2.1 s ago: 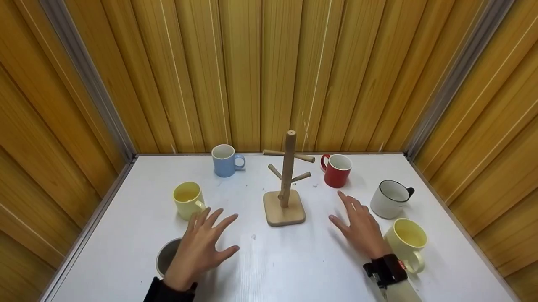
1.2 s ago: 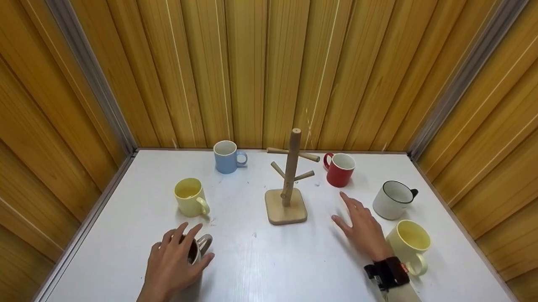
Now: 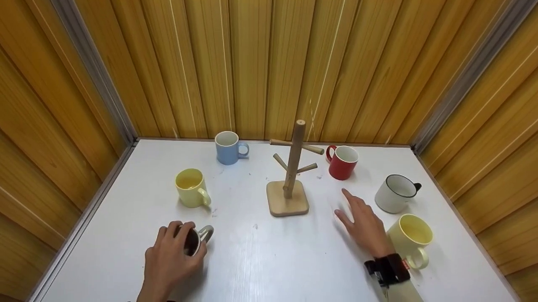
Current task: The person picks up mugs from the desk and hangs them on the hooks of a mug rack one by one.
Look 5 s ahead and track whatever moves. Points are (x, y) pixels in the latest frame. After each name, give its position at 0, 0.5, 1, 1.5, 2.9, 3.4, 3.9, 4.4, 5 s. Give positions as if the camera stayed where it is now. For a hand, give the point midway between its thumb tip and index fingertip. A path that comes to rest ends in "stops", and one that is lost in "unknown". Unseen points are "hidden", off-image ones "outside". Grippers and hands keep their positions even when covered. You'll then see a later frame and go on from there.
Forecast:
grey-beige mug: (192, 243) (198, 242) (211, 243) (220, 244) (247, 256) (254, 258) (270, 258) (276, 255) (283, 256)
left hand: (203, 236) (200, 230) (211, 228) (216, 225) (238, 224) (247, 224) (256, 223) (262, 224) (267, 221)
right hand: (344, 202) (341, 203) (338, 203) (334, 205) (305, 222) (295, 225) (289, 226) (288, 229) (285, 233)

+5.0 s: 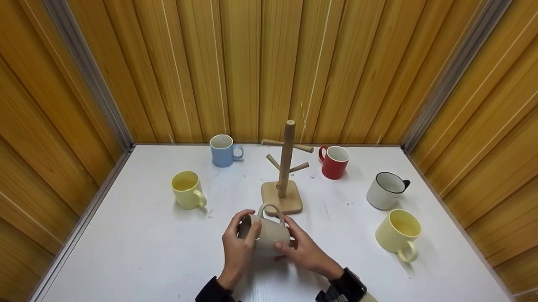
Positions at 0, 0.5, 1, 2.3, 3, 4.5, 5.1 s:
grey-beige mug: (269, 235) (271, 235) (276, 229) (279, 224) (278, 217) (280, 209) (280, 208)
left hand: (262, 218) (265, 219) (270, 221) (272, 226) (270, 217) (271, 208) (273, 206)
right hand: (279, 230) (281, 234) (289, 229) (291, 223) (291, 215) (294, 207) (294, 206)

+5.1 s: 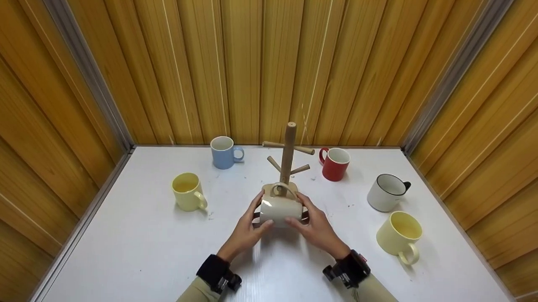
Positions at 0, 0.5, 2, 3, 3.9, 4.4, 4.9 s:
left hand: (273, 208) (274, 205) (275, 197) (274, 197) (272, 197) (278, 193) (283, 185)

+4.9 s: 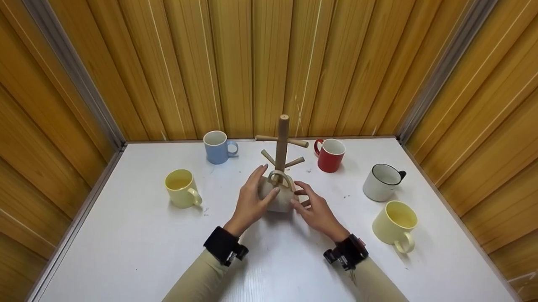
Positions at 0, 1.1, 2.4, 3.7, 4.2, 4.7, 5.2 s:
grey-beige mug: (278, 195) (281, 196) (277, 194) (260, 179) stops
left hand: (278, 179) (283, 171) (280, 169) (259, 166) stops
right hand: (296, 194) (308, 169) (301, 167) (289, 188) (281, 189) stops

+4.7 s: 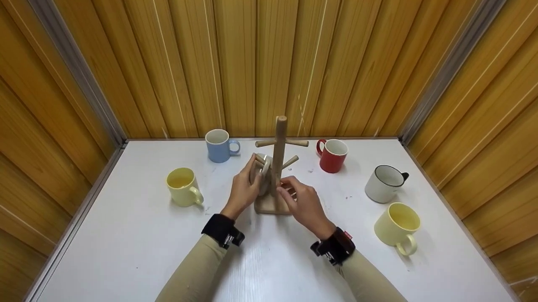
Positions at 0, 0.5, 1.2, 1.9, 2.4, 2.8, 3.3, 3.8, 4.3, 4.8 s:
pale yellow mug: (397, 226) (397, 226) (397, 226) (397, 226) (397, 226) (390, 229) (391, 229) (374, 221) (340, 210) (311, 210)
left hand: (262, 166) (261, 168) (253, 182) (250, 189) (250, 191) (249, 192) (251, 195) (258, 198) (272, 207) (285, 217)
right hand: (282, 189) (283, 189) (313, 197) (376, 214) (387, 220) (390, 221) (391, 222) (376, 212) (343, 202) (320, 200)

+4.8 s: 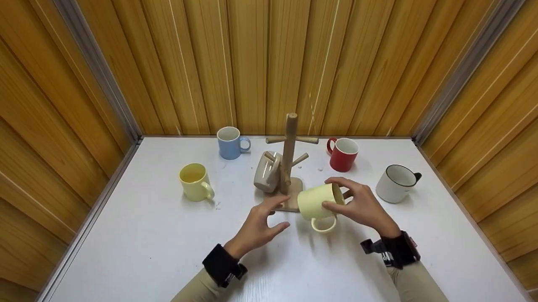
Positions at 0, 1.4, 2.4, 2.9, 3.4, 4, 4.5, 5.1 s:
pale yellow mug: (319, 203) (293, 212) (295, 211) (296, 206) (298, 203) (296, 200) (295, 199) (293, 196)
left hand: (294, 213) (292, 214) (294, 213) (290, 207) (292, 210) (290, 209) (290, 208) (286, 204)
right hand: (329, 197) (305, 198) (309, 208) (309, 201) (309, 195) (306, 191) (304, 189) (303, 186)

